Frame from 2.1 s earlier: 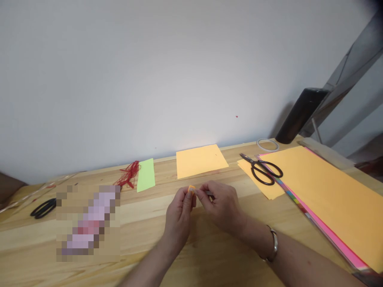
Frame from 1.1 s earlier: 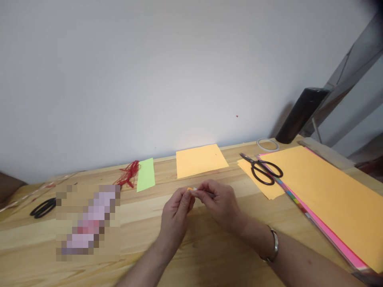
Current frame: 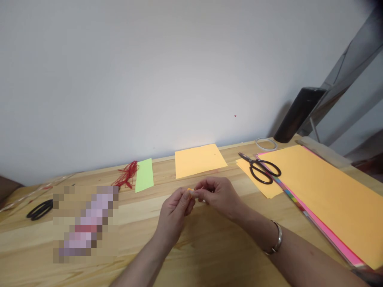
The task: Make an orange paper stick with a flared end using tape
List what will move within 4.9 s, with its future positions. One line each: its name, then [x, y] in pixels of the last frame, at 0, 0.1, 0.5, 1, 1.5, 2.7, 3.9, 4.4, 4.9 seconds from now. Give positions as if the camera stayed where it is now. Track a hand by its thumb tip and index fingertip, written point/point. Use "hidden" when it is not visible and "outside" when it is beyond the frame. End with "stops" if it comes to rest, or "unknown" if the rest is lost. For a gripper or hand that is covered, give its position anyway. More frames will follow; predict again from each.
folded orange paper strip: [190, 191] [190, 191] [193, 194] [191, 195] [193, 201] [192, 195] [187, 188] [188, 189] [189, 194]
thin white tape roll: [203, 199] [204, 198] [205, 200] [205, 196] [207, 203] [207, 200] [208, 194] stops
left hand: [189, 191]/[193, 202] [189, 191]/[192, 202] [190, 192]/[192, 204] [188, 193]/[191, 207] [191, 195]/[193, 210] [195, 197]/[198, 199] [190, 189]/[191, 199] stops
right hand: [193, 191]/[194, 194] [194, 191]/[193, 195] [194, 194]/[196, 192] [194, 197]/[196, 190] [195, 199]/[188, 190] [194, 190]/[194, 194] [194, 192]/[198, 200] [196, 190]/[200, 199] [195, 189]/[200, 197]

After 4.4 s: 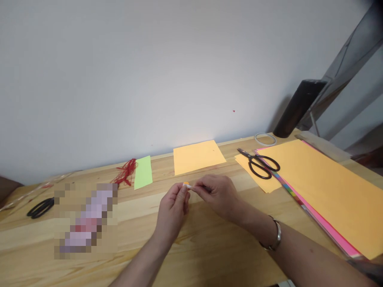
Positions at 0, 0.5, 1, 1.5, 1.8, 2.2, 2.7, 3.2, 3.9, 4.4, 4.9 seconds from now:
folded orange paper strip: [186, 185] [187, 190] [187, 201] [188, 207] [192, 202] [187, 195] [189, 195] [186, 187] [181, 185] [184, 186] [184, 187]
thin white tape roll: [206, 189] [208, 188] [207, 190] [206, 189] [207, 188] [206, 189] [205, 191] [199, 193] [196, 191] [200, 185] [202, 186]
left hand: [188, 185]/[189, 193] [187, 185]/[188, 195] [190, 192]/[191, 206] [191, 188]/[193, 193] [191, 189]/[195, 190] [190, 186]/[194, 189] [191, 189]/[196, 197] [187, 187]/[192, 193] [184, 185]/[190, 191] [185, 187]/[190, 185] [185, 187]/[191, 195]
right hand: [194, 186]/[198, 195] [193, 185]/[198, 193] [192, 191]/[192, 194] [194, 187]/[194, 193] [197, 186]/[196, 191] [195, 186]/[196, 191] [196, 188]/[194, 195] [192, 193]/[186, 192] [193, 190]/[195, 180] [194, 187]/[194, 200] [193, 189]/[196, 198]

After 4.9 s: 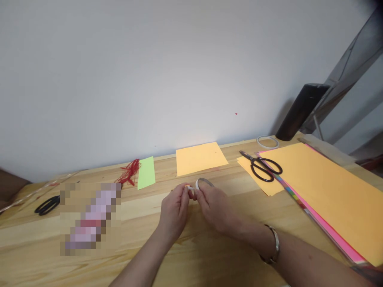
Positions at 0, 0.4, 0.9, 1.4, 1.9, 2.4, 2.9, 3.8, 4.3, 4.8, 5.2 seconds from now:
folded orange paper strip: [187, 187] [189, 190] [182, 193] [186, 194] [196, 193] [200, 195] [195, 197] [189, 198] [189, 186] [186, 185] [185, 185]
thin white tape roll: [205, 187] [207, 187] [239, 155] [237, 161] [235, 164] stops
large black-handled scissors: [260, 166] [260, 166] [260, 166] [260, 166] [260, 166] [260, 166] [260, 166] [260, 166] [260, 166] [256, 164] [238, 154]
left hand: [188, 187]/[193, 195] [190, 187]/[194, 194] [184, 181]/[187, 177] [188, 184]/[193, 180] [199, 192]/[205, 200] [204, 196]/[206, 209] [201, 192]/[204, 204] [194, 188]/[199, 188] [190, 185]/[197, 188] [186, 183]/[191, 186] [186, 184]/[191, 186]
right hand: [196, 190]/[199, 199] [194, 202]/[193, 202] [230, 165]/[227, 163] [231, 168]/[228, 169] [197, 185]/[192, 187] [200, 184]/[203, 191] [198, 182]/[201, 197] [200, 183]/[198, 187] [203, 180]/[204, 186] [258, 167]/[263, 167] [236, 162]/[238, 156]

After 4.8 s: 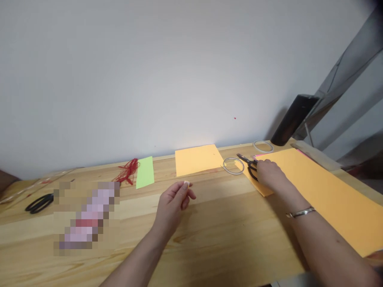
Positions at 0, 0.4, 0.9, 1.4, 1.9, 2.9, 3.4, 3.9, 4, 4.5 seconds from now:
folded orange paper strip: [187, 184] [185, 184] [188, 182] [189, 183] [189, 184] [186, 191] [187, 192] [186, 192] [187, 192] [190, 195]
thin white tape roll: [233, 166] [233, 166] [233, 166] [233, 166] [233, 166] [233, 166] [233, 166] [240, 161] [241, 160] [244, 162]
large black-handled scissors: [253, 166] [237, 156] [209, 192] [210, 192] [210, 193] [245, 175] [261, 167] stops
right hand: [254, 169]/[259, 169] [235, 164]/[236, 158] [203, 207]/[211, 193] [203, 208]/[212, 194] [202, 212]/[211, 195] unknown

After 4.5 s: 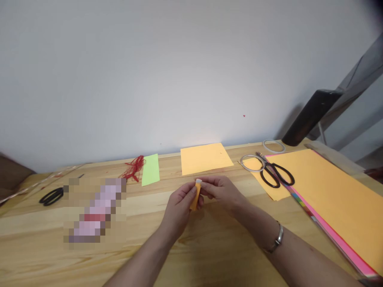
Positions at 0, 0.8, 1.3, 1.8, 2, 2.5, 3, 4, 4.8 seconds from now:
folded orange paper strip: [196, 195] [190, 178] [186, 178] [190, 176] stops
left hand: [198, 187]/[204, 185] [195, 184]/[195, 176] [192, 183]/[194, 181] [197, 186]/[197, 182] [197, 186]/[197, 184] [198, 187]/[198, 186] stops
right hand: [196, 182]/[193, 191] [200, 183]/[198, 186] [201, 184]/[196, 186] [202, 187]/[198, 188] [203, 186]/[198, 187] [202, 188]/[199, 189] stops

